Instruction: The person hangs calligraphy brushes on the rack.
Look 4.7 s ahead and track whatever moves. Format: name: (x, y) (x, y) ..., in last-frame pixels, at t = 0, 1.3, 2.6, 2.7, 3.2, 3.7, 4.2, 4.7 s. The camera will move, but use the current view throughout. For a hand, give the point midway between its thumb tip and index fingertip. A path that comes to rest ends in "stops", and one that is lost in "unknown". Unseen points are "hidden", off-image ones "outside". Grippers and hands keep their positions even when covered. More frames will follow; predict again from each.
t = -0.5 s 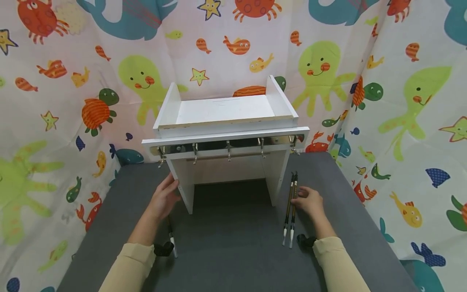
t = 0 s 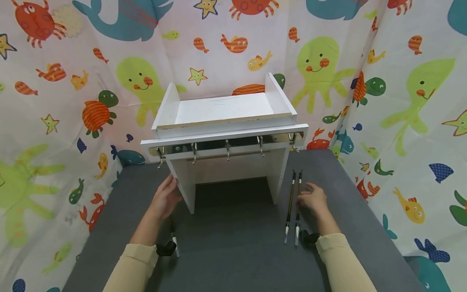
brown calligraphy brush: (298, 208) (308, 194) (303, 181) (301, 182) (290, 188) (276, 199) (270, 207) (269, 208)
right hand: (303, 190) (309, 177) (302, 176) (299, 177) (290, 183) (275, 195) (268, 202) (267, 203)

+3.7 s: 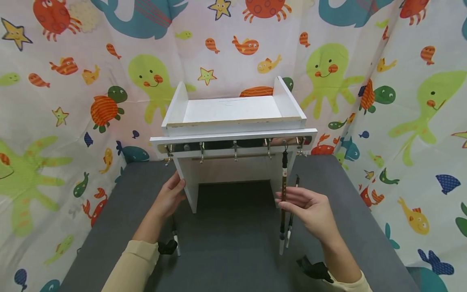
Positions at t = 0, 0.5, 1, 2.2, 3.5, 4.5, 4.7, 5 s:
brown calligraphy brush: (283, 200) (276, 208) (275, 210) (273, 210) (265, 197) (265, 189) stops
right hand: (282, 197) (275, 204) (274, 205) (271, 204) (263, 192) (286, 188) (295, 186) (298, 185)

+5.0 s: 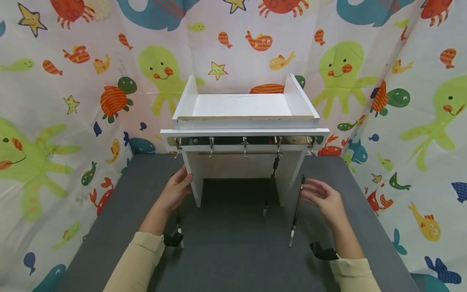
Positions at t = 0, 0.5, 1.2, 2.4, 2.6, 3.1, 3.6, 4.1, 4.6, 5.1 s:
brown calligraphy brush: (298, 209) (298, 209) (298, 209) (305, 203) (306, 203) (307, 196) (312, 189) (317, 182) (315, 183) (301, 185)
right hand: (306, 185) (305, 190) (300, 197) (308, 195) (307, 194) (308, 188) (310, 182) (315, 178) (312, 182) (298, 185)

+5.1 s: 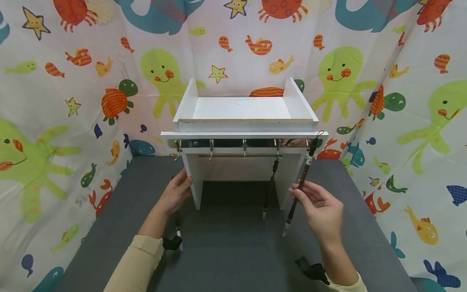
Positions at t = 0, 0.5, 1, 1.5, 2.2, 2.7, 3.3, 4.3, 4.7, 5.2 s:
brown calligraphy brush: (300, 187) (276, 192) (259, 202) (253, 209) (252, 208) (247, 198) (242, 187) stops
left hand: (195, 170) (194, 170) (194, 170) (194, 170) (194, 170) (194, 170) (194, 171) (195, 171) (194, 169) (182, 173)
right hand: (297, 187) (273, 193) (258, 204) (252, 210) (251, 207) (247, 199) (252, 195) (302, 169) (296, 170) (295, 170)

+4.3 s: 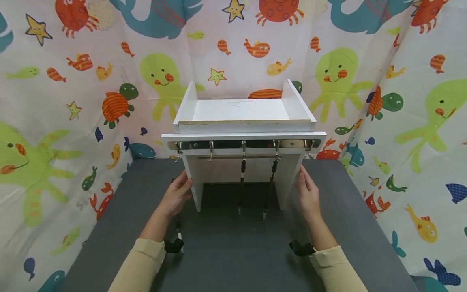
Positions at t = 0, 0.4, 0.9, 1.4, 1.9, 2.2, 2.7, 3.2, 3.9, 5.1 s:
brown calligraphy brush: (178, 218) (178, 218) (178, 218) (178, 218) (178, 218) (178, 218) (178, 209) (177, 210) (170, 212) (165, 197)
left hand: (195, 172) (194, 171) (182, 175) (165, 185) (170, 194) (177, 195) (183, 197) (179, 197) (173, 199) (173, 187)

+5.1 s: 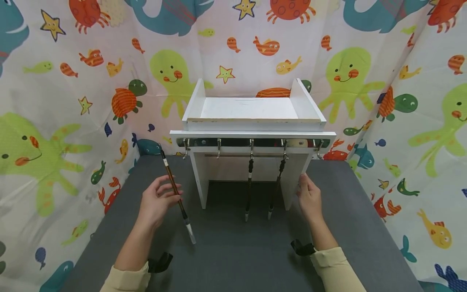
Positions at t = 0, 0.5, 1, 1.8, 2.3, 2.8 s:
brown calligraphy brush: (177, 194) (177, 192) (196, 192) (217, 201) stops
left hand: (179, 184) (181, 183) (202, 190) (222, 200) (223, 198) (225, 197)

